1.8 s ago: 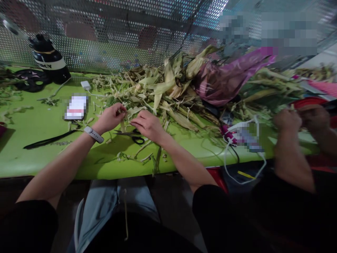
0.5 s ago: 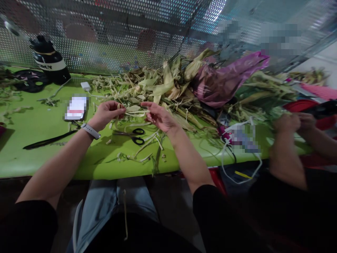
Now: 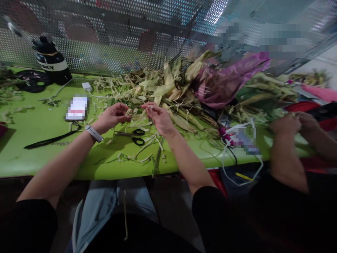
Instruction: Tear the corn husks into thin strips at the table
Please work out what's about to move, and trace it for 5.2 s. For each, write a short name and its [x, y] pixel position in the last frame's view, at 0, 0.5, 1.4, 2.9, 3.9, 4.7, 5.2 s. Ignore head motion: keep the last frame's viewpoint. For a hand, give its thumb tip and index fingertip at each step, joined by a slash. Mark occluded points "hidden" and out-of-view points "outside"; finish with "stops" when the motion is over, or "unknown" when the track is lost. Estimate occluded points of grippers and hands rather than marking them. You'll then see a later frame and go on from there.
pale corn husk strips: [134, 112] [134, 116] [135, 122] [140, 132] [133, 116] [132, 116] [137, 120]
left hand: [133, 118]/[129, 113] [136, 122]/[129, 117] [136, 129]/[134, 126] [143, 139]/[139, 141] [136, 112]/[131, 123] [137, 113]/[130, 120] [140, 119]/[139, 126]
right hand: [146, 109]/[143, 107] [134, 119]/[138, 120] [132, 124]/[137, 117] [134, 114]/[137, 116] [135, 122]/[136, 122] [145, 107]/[146, 114] [151, 101]/[151, 106]

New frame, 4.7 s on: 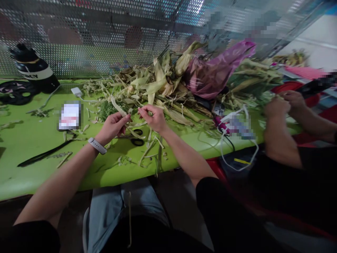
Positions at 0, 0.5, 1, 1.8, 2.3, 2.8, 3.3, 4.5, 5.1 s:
pale corn husk strips: [128, 119] [133, 122] [137, 129] [132, 127] [132, 126] [131, 124] [132, 129] [124, 114] [128, 117]
left hand: [133, 115]/[127, 124] [136, 121]/[136, 128] [138, 127]/[138, 130] [136, 136]/[135, 124] [135, 132]/[133, 123] [134, 128]/[131, 128] [135, 134]/[133, 133] [126, 113]/[125, 117] [130, 115]/[133, 116]
right hand: [140, 108]/[142, 115] [145, 102]/[146, 106] [149, 102]/[148, 96] [138, 129]/[140, 129] [137, 126]/[138, 125] [133, 120]/[135, 121] [137, 116]/[140, 116] [135, 119]/[136, 121] [124, 129]/[128, 133]

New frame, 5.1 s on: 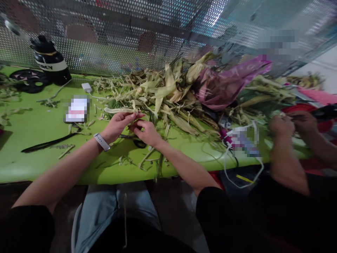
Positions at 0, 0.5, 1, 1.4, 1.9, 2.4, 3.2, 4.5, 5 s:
pale corn husk strips: [134, 116] [130, 117] [139, 122] [139, 130] [137, 127] [143, 126] [138, 122] [129, 111] [128, 112]
left hand: [138, 115]/[140, 116] [135, 112]/[135, 114] [143, 123]/[139, 130] [145, 133]/[141, 138] [146, 139]/[139, 138] [147, 128]/[139, 137] [138, 112]/[137, 125] [131, 109]/[130, 111] [128, 107]/[128, 112]
right hand: [129, 128]/[132, 132] [131, 133]/[135, 137] [141, 113]/[138, 114] [143, 115]/[142, 108] [133, 123]/[135, 121] [143, 113]/[145, 114] [142, 121]/[141, 123] [139, 116]/[140, 116] [141, 117]/[142, 121]

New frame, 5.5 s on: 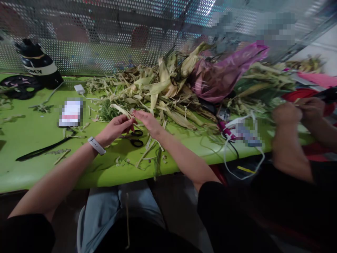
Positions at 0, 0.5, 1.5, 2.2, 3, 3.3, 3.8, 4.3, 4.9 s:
pale corn husk strips: [131, 118] [134, 122] [140, 129] [130, 116] [124, 116] [125, 118] [124, 114] [126, 115] [130, 117]
left hand: [137, 120]/[135, 124] [139, 123]/[134, 127] [144, 134]/[143, 138] [133, 116]/[134, 120] [129, 114]/[127, 118] [129, 117]/[127, 119] [128, 117]/[125, 113] [127, 117]/[126, 117] [135, 124]/[131, 121]
right hand: [133, 111]/[131, 120] [138, 109]/[138, 110] [135, 112]/[133, 116] [139, 106]/[140, 118] [130, 126]/[133, 128] [130, 127]/[132, 128] [124, 131]/[129, 131] [135, 116]/[135, 117] [135, 112]/[138, 112]

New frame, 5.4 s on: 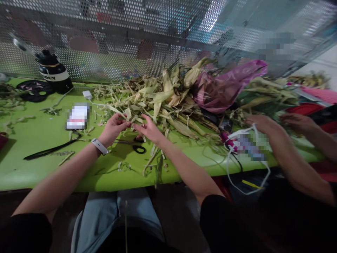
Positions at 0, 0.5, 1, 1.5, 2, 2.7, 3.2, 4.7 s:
pale corn husk strips: [130, 122] [130, 125] [134, 124] [134, 123] [133, 121] [137, 126] [138, 124] [136, 127]
left hand: [133, 122]/[127, 119] [133, 125]/[130, 123] [135, 130]/[134, 131] [133, 124]/[131, 123] [131, 121]/[128, 120] [135, 131]/[136, 126] [135, 129]/[131, 122] [135, 131]/[131, 126]
right hand: [134, 123]/[139, 113] [135, 127]/[134, 129] [136, 124]/[138, 126] [134, 126]/[136, 128] [135, 126]/[136, 126] [141, 121]/[142, 122] [140, 118]/[145, 116] [135, 126]/[140, 121]

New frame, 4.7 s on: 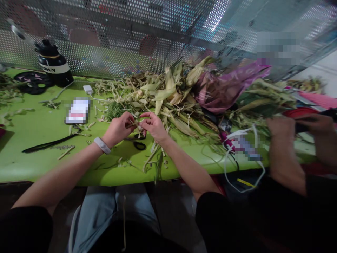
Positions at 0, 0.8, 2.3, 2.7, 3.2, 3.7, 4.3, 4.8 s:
pale corn husk strips: [138, 124] [140, 124] [147, 131] [139, 121] [142, 126] [134, 116] [133, 112] [129, 109]
left hand: [137, 128]/[133, 123] [138, 130]/[136, 125] [145, 136]/[146, 138] [143, 126]/[142, 127] [146, 130]/[144, 133] [140, 121]/[133, 122] [134, 114]/[133, 119] [128, 105]/[128, 112]
right hand: [136, 123]/[141, 118] [140, 122]/[142, 117] [139, 117]/[140, 120] [145, 115]/[143, 117] [144, 112]/[145, 114] [143, 113]/[142, 116] [142, 115]/[141, 118] [138, 106]/[139, 109]

